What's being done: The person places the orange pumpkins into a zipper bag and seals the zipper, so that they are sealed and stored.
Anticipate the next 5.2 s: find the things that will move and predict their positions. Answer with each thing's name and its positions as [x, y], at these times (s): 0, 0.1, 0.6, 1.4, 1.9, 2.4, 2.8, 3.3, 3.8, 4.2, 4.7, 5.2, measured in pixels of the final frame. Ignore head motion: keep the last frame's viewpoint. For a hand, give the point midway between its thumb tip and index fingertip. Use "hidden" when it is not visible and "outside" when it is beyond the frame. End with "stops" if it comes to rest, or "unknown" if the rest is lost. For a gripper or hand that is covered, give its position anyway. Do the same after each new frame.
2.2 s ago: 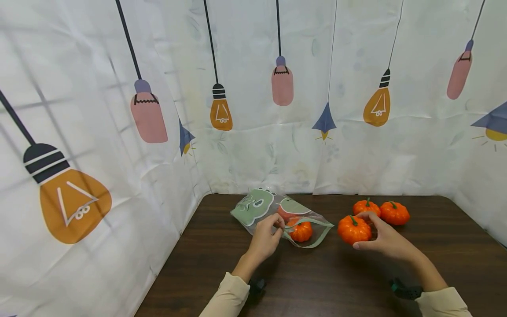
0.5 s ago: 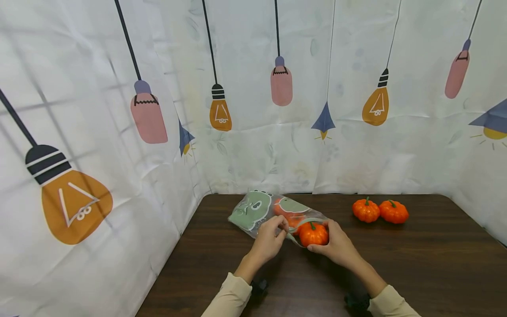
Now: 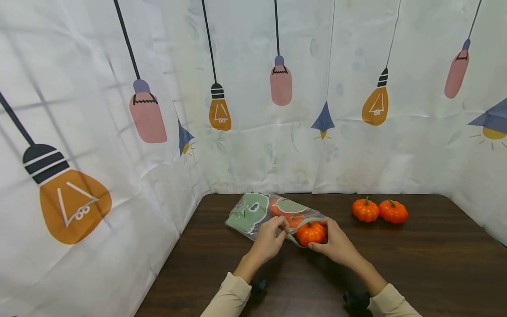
small orange pumpkin: [311, 233] [311, 234] [314, 232] [310, 234] [306, 233] [303, 234] [303, 235] [306, 238] [308, 241] stops
small orange pumpkin: [293, 220] [293, 220] [296, 222] [296, 223] [293, 223] [290, 223] [289, 223] [295, 226] [298, 228] stops
left hand: [279, 234] [280, 235] [283, 237] [284, 238] [285, 239] [284, 239] [282, 239] [285, 243] stops
right hand: [309, 236] [309, 236] [312, 236] [310, 239] [307, 238] [310, 236] [330, 224] [357, 216] [368, 214] [364, 208] [359, 210] [358, 216]

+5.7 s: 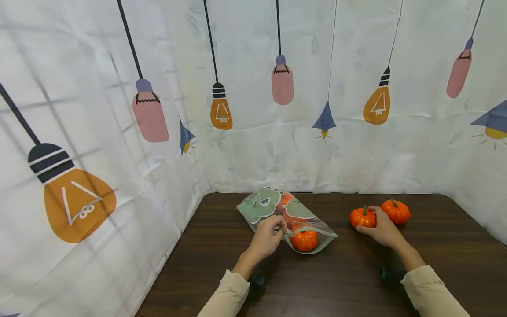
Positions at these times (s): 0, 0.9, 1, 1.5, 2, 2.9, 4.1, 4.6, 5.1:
small orange pumpkin: [363, 218] [363, 220] [363, 221] [363, 222] [364, 222] [362, 220] [341, 230] [335, 241] [327, 244]
right hand: [358, 220] [358, 222] [358, 223] [358, 224] [357, 224] [356, 221] [336, 229] [330, 240] [322, 244]

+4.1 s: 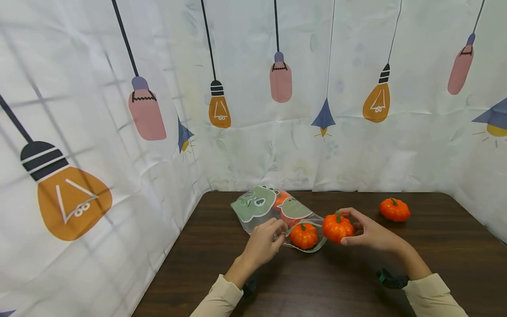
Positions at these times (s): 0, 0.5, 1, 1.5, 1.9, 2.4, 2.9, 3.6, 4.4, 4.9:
small orange pumpkin: [304, 236] [304, 236] [301, 233] [298, 232] [297, 232] [294, 231] [288, 227] [284, 225] [282, 224] [280, 223]
small orange pumpkin: [338, 229] [332, 239] [325, 242] [312, 245] [323, 241] [316, 241] [306, 243] [303, 242] [303, 238] [304, 233]
right hand: [334, 228] [327, 238] [320, 242] [309, 244] [316, 241] [310, 242] [303, 243] [299, 243] [309, 246] [309, 241]

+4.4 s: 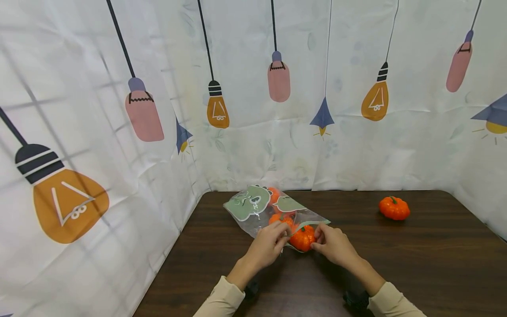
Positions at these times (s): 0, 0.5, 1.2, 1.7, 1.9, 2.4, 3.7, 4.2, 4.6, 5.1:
small orange pumpkin: [281, 224] [279, 223] [266, 220] stops
small orange pumpkin: [303, 238] [303, 232] [288, 226] stops
right hand: [308, 245] [309, 241] [293, 244] [289, 245] [291, 245] [319, 231] [402, 211] [399, 210] stops

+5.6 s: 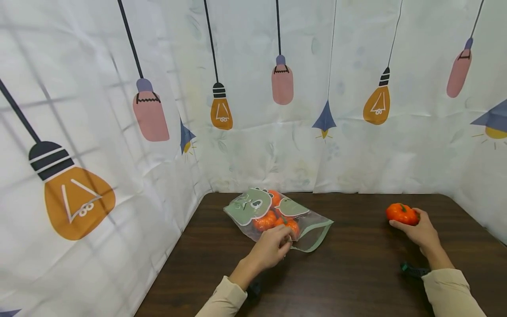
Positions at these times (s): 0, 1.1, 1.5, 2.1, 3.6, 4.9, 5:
small orange pumpkin: [402, 215] [392, 220] [369, 218] [351, 220] [320, 242] [309, 238] [306, 238]
right hand: [403, 216] [392, 221] [367, 220] [348, 222] [315, 243] stops

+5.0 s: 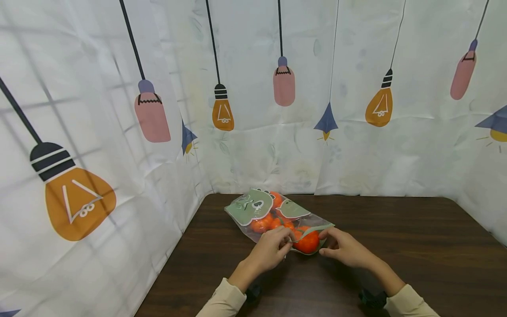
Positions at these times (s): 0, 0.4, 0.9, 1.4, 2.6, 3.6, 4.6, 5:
small orange pumpkin: [282, 225] [277, 224] [274, 223] [271, 222] [269, 225] [275, 225] stops
small orange pumpkin: [307, 240] [302, 239] [299, 238] [295, 237] [293, 232] [299, 227] stops
left hand: [287, 246] [286, 246] [287, 245] [288, 245] [295, 256] [300, 274] [282, 250] [284, 247]
right hand: [313, 247] [308, 249] [306, 250] [300, 251] [313, 236] [315, 237] [308, 262] [308, 257]

